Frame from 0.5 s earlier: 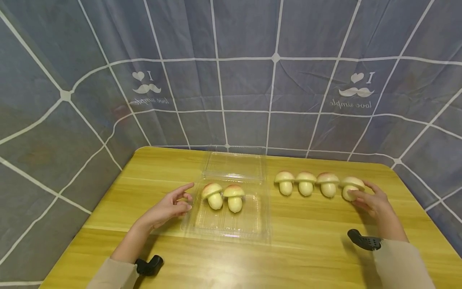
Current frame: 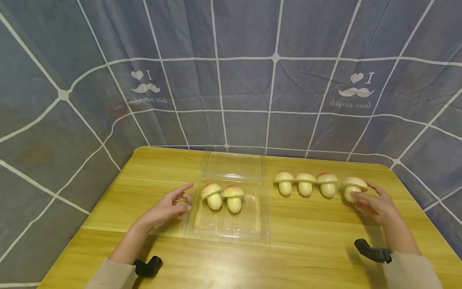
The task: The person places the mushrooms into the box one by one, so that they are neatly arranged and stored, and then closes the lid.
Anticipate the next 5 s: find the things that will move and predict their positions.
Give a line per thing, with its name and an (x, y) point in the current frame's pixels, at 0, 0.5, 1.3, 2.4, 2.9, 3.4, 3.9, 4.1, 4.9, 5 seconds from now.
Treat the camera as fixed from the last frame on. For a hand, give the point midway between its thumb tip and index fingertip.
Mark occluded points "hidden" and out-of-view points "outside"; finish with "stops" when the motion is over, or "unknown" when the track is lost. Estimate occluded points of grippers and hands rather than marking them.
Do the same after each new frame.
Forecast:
yellow toy mushroom with red-tinged cap: (354, 188) (352, 187) (331, 190) (308, 188) (292, 187) (280, 186) (268, 186) (265, 186) (255, 190) (253, 190)
right hand: (354, 187) (355, 187) (336, 189) (310, 185) (296, 184) (281, 184) (270, 184) (267, 184) (256, 187) (255, 187)

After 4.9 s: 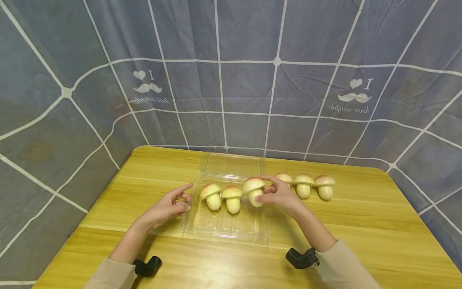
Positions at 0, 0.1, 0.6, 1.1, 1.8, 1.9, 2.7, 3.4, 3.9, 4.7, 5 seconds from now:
yellow toy mushroom with red-tinged cap: (254, 191) (253, 191) (251, 193) (249, 193) (247, 194) (247, 194) (244, 198) stops
yellow toy mushroom with red-tinged cap: (232, 198) (232, 198) (232, 198) (229, 198) (226, 197) stops
right hand: (255, 188) (254, 188) (251, 190) (248, 191) (246, 192) (246, 192) (244, 197) (245, 197) (244, 193) (221, 195) (209, 200)

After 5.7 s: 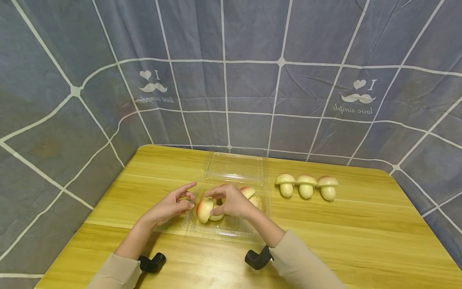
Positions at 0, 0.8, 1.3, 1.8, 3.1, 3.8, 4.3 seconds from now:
yellow toy mushroom with red-tinged cap: (208, 210) (208, 210) (209, 205) (210, 201) stops
right hand: (204, 206) (203, 210) (204, 203) (205, 197) (215, 192) (243, 189) (250, 194)

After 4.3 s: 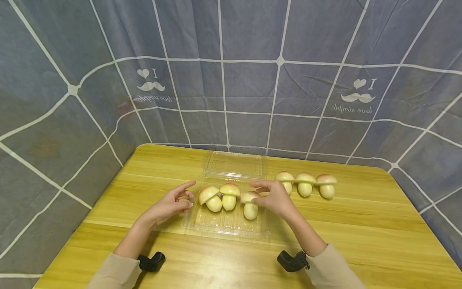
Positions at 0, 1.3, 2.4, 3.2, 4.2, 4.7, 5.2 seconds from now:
right hand: (249, 194) (252, 197) (253, 192) (289, 181) (329, 186) (335, 187) (335, 186)

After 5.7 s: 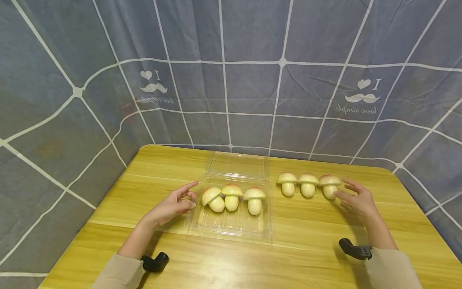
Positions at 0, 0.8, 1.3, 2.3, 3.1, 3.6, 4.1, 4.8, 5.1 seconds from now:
yellow toy mushroom with red-tinged cap: (330, 185) (330, 185) (330, 185) (329, 185) (333, 186) (332, 181) (320, 180) (307, 180) (300, 181)
right hand: (336, 184) (332, 183) (330, 183) (332, 182) (336, 183) (334, 178) (323, 175) (310, 176) (302, 177)

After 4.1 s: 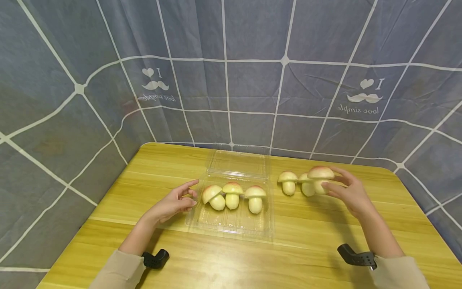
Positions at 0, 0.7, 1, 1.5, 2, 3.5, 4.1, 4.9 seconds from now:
yellow toy mushroom with red-tinged cap: (321, 179) (308, 180) (301, 180) (286, 181) (265, 191) (217, 210) (211, 209) (210, 210)
right hand: (325, 175) (311, 175) (304, 176) (288, 179) (267, 187) (215, 207) (209, 207) (208, 208)

